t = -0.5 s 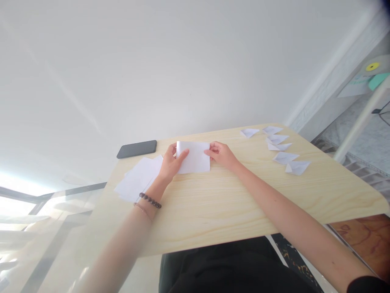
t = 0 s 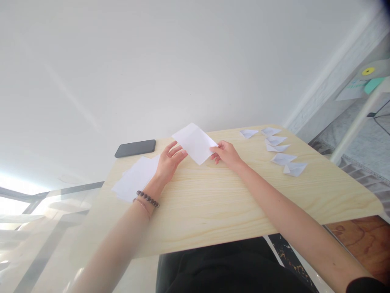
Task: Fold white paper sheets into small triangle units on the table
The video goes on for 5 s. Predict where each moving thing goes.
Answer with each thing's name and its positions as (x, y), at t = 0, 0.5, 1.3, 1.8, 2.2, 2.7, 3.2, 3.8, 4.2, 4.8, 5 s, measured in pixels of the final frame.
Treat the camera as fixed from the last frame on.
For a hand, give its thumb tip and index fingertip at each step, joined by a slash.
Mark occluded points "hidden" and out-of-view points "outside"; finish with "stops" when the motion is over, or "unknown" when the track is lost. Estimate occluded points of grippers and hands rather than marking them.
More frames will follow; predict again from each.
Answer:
white paper sheet: (196, 143) (199, 158) (198, 163) (196, 161) (197, 163) (196, 163) (196, 163) (196, 164) (197, 166) (199, 174) (197, 171)
left hand: (185, 152)/(180, 142) (190, 157)/(189, 154) (186, 151)/(190, 153) (191, 156)/(191, 152) (191, 156)/(191, 155) (192, 155)/(190, 155) (191, 156)/(190, 155) (191, 155)/(191, 154) (192, 155)/(191, 157) (198, 161)/(196, 162) (195, 159)/(194, 161)
right hand: (210, 149)/(215, 150) (205, 155)/(201, 154) (211, 155)/(199, 153) (203, 155)/(201, 152) (203, 154)/(201, 153) (204, 155)/(202, 154) (204, 156)/(202, 154) (204, 156)/(202, 154) (203, 157)/(202, 156) (202, 161)/(202, 164) (206, 160)/(207, 164)

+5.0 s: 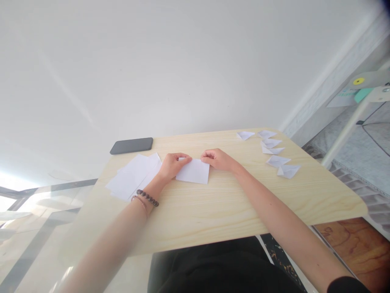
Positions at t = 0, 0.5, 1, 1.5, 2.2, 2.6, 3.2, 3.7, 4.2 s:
white paper sheet: (193, 171) (185, 163) (196, 170) (203, 168) (199, 172) (203, 170) (198, 173) (197, 170) (196, 165)
left hand: (192, 158)/(191, 160) (184, 154)/(183, 155) (194, 159)/(194, 160) (192, 161)/(193, 163) (192, 158)/(194, 160) (194, 161)/(192, 164) (195, 162)/(195, 163) (193, 159)/(192, 161) (190, 157)/(189, 156)
right hand: (203, 160)/(204, 164) (209, 156)/(209, 161) (199, 160)/(197, 163) (206, 156)/(205, 160) (201, 160)/(201, 163) (203, 158)/(203, 161) (199, 161)/(196, 164) (211, 158)/(210, 162) (202, 157)/(205, 160)

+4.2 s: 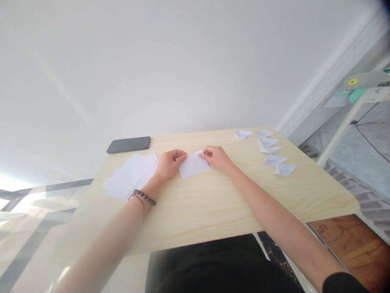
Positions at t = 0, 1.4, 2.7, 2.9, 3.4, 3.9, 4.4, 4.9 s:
white paper sheet: (194, 164) (194, 166) (193, 173) (193, 175) (190, 171) (192, 176) (197, 174) (192, 174)
left hand: (187, 157)/(187, 156) (190, 163)/(195, 157) (193, 160)/(193, 161) (195, 162)/(196, 164) (190, 160)/(190, 163) (193, 163)/(192, 166) stops
right hand: (200, 156)/(202, 159) (206, 163)/(195, 161) (199, 161)/(199, 164) (199, 163)/(199, 166) (209, 164)/(208, 168) (200, 164)/(202, 169) (205, 163)/(206, 168) (209, 165)/(209, 170)

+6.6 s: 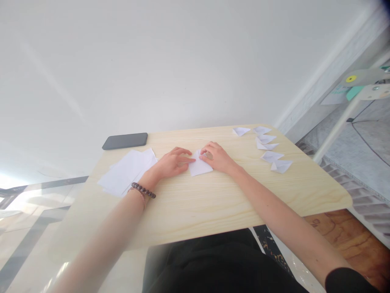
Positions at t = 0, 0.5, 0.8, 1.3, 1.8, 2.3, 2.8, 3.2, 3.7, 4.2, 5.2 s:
white paper sheet: (200, 164) (193, 152) (194, 152) stops
left hand: (187, 165)/(196, 162) (189, 165)/(193, 153) (192, 162)/(194, 161) (191, 158)/(189, 160) (193, 159)/(190, 161) (190, 163)/(195, 160) (190, 163)/(194, 162) (186, 164)/(198, 161) (190, 164)/(196, 163) (187, 164)/(197, 163) (184, 165)/(194, 164)

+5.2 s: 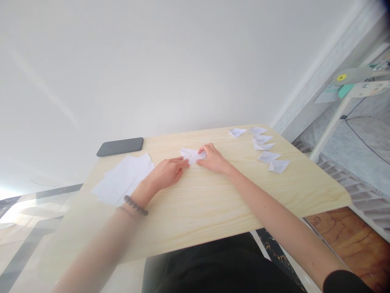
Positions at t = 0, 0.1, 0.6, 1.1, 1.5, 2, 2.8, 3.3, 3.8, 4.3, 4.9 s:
left hand: (180, 169)/(191, 168) (180, 170)/(191, 168) (180, 169)/(191, 168) (182, 169)/(192, 168) (181, 170)/(191, 169) (182, 169)/(191, 168) (186, 163)/(184, 152) (188, 165)/(186, 153) (188, 164)/(186, 154) (188, 165)/(188, 159) (188, 164)/(186, 164)
right hand: (198, 161)/(199, 154) (198, 161)/(199, 154) (196, 162)/(199, 153) (195, 162)/(199, 153) (207, 157)/(202, 149) (202, 159)/(201, 149) (194, 161)/(194, 151) (194, 162)/(192, 153) (195, 162)/(191, 152) (194, 162)/(192, 161) (198, 162)/(193, 162)

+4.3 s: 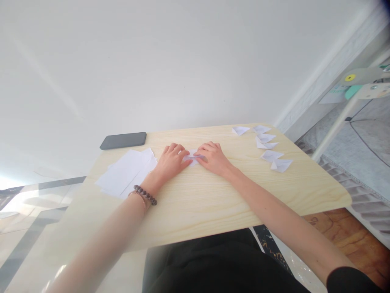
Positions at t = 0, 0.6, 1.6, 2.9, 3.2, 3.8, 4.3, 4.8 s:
right hand: (197, 158)/(195, 157) (200, 158)/(195, 158) (198, 157)/(197, 147) (202, 154)/(203, 157) (200, 156)/(202, 159) (200, 156)/(201, 159) (203, 160)/(202, 165) (203, 160)/(201, 164)

